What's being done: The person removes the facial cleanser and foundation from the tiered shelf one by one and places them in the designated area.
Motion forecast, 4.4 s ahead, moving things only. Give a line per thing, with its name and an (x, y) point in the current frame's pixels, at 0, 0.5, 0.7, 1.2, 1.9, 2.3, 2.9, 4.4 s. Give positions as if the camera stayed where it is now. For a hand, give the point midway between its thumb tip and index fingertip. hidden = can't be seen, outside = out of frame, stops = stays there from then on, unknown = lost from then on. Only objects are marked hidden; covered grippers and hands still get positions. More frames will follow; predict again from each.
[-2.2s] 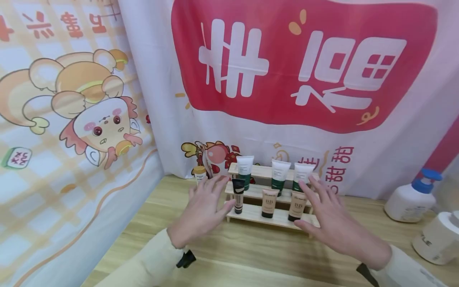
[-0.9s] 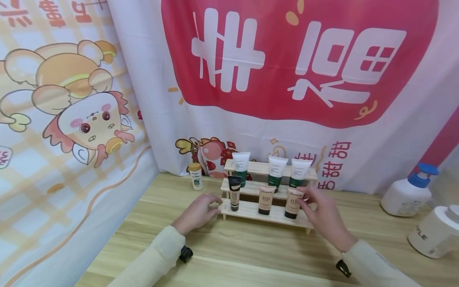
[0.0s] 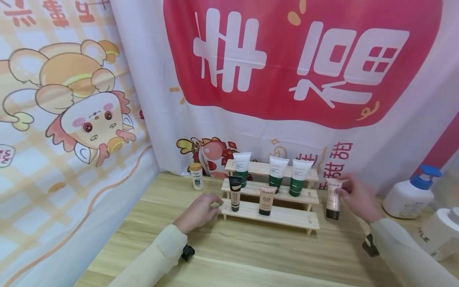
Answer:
beige BB cream tube with black cap: (334, 199) (321, 202) stops
beige BB cream tube with black cap: (266, 200) (266, 200) (266, 200) (266, 200) (266, 200) (266, 200) (266, 200) (328, 203)
right hand: (332, 184) (316, 188) (315, 191) (318, 193) (330, 174) (322, 181) (273, 193) (332, 195)

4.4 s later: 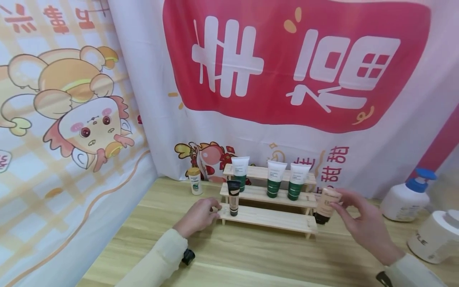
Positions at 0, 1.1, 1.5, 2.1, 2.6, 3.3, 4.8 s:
beige BB cream tube with black cap: (326, 206) (337, 212) (338, 213) (330, 210) stops
right hand: (329, 198) (332, 198) (335, 203) (327, 200) (327, 201) (328, 200) (244, 189)

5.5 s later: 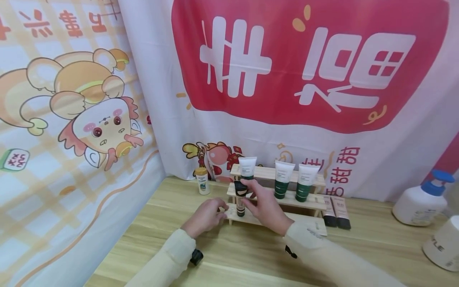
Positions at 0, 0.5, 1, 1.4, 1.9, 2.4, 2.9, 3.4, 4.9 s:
black and tan foundation tube: (240, 199) (248, 201) (282, 195) (323, 190) (356, 194) (362, 210) (356, 212) (357, 215) hidden
right hand: (237, 190) (245, 190) (281, 185) (328, 180) (358, 180) (359, 191) (350, 194) (349, 201) (313, 171)

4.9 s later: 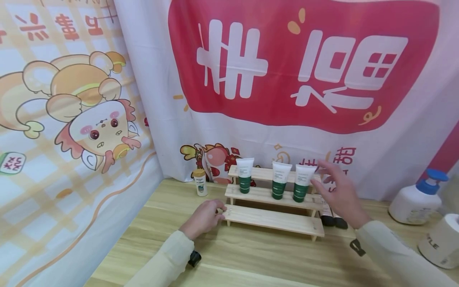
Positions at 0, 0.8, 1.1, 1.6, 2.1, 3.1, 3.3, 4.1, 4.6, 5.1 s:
white and green cleanser tube: (302, 183) (302, 183) (309, 181) (335, 205) (344, 243) (339, 255) stops
right hand: (310, 171) (300, 176) (310, 173) (329, 190) (332, 223) (330, 237) (330, 238) (326, 218) (302, 191) (286, 172)

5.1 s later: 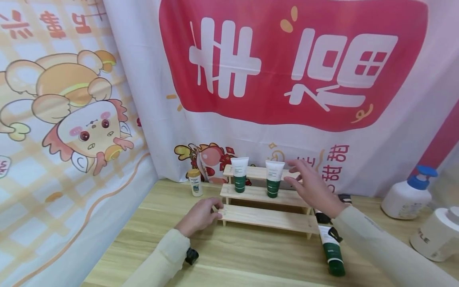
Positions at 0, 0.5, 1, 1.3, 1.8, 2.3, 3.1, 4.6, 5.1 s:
white and green cleanser tube: (273, 179) (274, 178) (276, 181) (294, 180) (337, 201) (362, 246) (359, 257) (359, 258) (356, 266)
right hand: (280, 171) (273, 170) (274, 171) (292, 169) (334, 184) (353, 222) (346, 233) (347, 237) (348, 230)

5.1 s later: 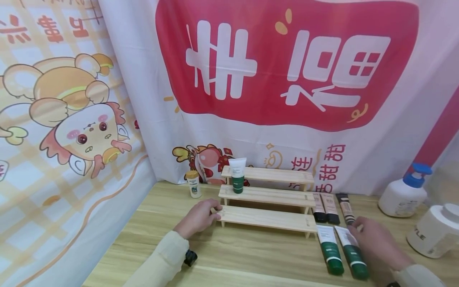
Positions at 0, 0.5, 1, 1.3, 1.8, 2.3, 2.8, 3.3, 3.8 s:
white and green cleanser tube: (237, 175) (237, 175) (237, 175) (237, 175) (238, 176) (256, 171) (303, 169) (356, 203) (384, 254)
right hand: (346, 229) (316, 201) (256, 179) (238, 170) (234, 170) (252, 161) (299, 159) (345, 186) (364, 230)

